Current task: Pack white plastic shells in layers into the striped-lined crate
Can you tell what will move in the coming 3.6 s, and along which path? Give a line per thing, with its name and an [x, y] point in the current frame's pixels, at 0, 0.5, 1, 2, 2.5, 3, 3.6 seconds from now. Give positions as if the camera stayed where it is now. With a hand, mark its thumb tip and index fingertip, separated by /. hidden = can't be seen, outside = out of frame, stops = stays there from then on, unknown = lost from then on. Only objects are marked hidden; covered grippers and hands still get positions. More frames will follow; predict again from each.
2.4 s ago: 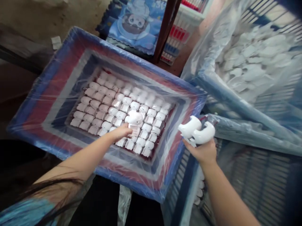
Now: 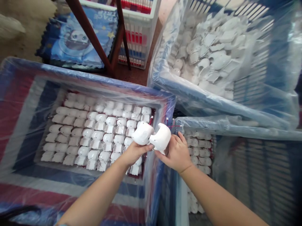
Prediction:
white plastic shell: [143, 134] [126, 106] [128, 109] stops
white plastic shell: [161, 137] [160, 138] [161, 140] [137, 109] [137, 109] stops
left hand: [155, 148]/[155, 138] [126, 113]/[124, 108] [127, 112]/[125, 109] [136, 110]/[134, 105] unknown
right hand: [155, 150]/[164, 138] [156, 149]/[165, 137] [157, 149]/[164, 137] [158, 145]/[161, 137] [160, 144]/[161, 140] stops

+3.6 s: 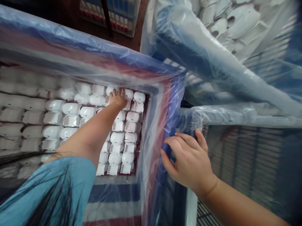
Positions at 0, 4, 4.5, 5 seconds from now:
white plastic shell: hidden [187, 168] [206, 179] outside
white plastic shell: hidden [191, 176] [216, 192] outside
white plastic shell: hidden [192, 181] [223, 207] outside
white plastic shell: hidden [190, 186] [226, 221] outside
right hand: [164, 149]/[166, 145] [185, 172]/[183, 180] [207, 197]/[204, 196] outside

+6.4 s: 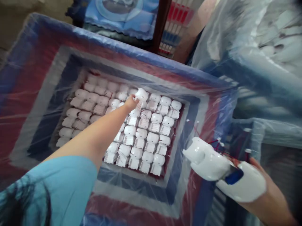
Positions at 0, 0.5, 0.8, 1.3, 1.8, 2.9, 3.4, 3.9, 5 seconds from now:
white plastic shell: hidden [196, 153] [197, 149] [214, 150] [125, 126] [48, 114] [54, 115] [56, 114] [80, 100]
white plastic shell: hidden [211, 170] [208, 166] [219, 160] [149, 119] hidden hidden hidden hidden
white plastic shell: hidden [245, 188] [246, 183] [264, 178] [165, 132] [128, 88] hidden hidden [130, 95]
left hand: [139, 101]/[136, 98] [145, 102]/[138, 95] [224, 214]/[221, 170] [244, 197]/[212, 151] [126, 137]/[130, 122] [61, 121]/[63, 111] [65, 122]/[68, 114] [66, 122]/[69, 114] [68, 116]/[67, 111]

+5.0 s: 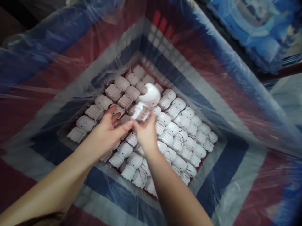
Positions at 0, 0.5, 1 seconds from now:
white plastic shell: [147, 101] [163, 101] [176, 102]
left hand: [131, 121]/[118, 106] [121, 121]/[119, 107] [120, 119]/[120, 114]

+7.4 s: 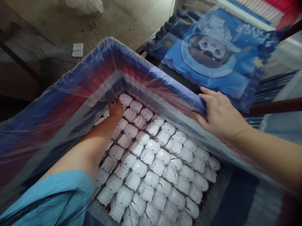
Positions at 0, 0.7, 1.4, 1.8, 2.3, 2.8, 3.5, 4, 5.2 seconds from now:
left hand: [122, 105]/[118, 97] [137, 121]/[135, 112] unknown
right hand: [194, 113]/[198, 95] [193, 113]/[198, 94] outside/[155, 211] outside outside unknown

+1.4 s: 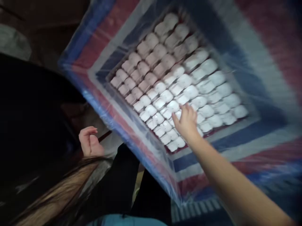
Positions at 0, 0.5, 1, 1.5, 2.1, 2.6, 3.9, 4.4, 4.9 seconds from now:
translucent plastic sheet: hidden [108, 153] [102, 176] outside hidden hidden hidden hidden hidden
left hand: [90, 138]/[93, 131] [119, 154]/[120, 154] unknown
right hand: [173, 114]/[181, 105] [157, 175]/[155, 162] [156, 175]/[155, 161] outside unknown

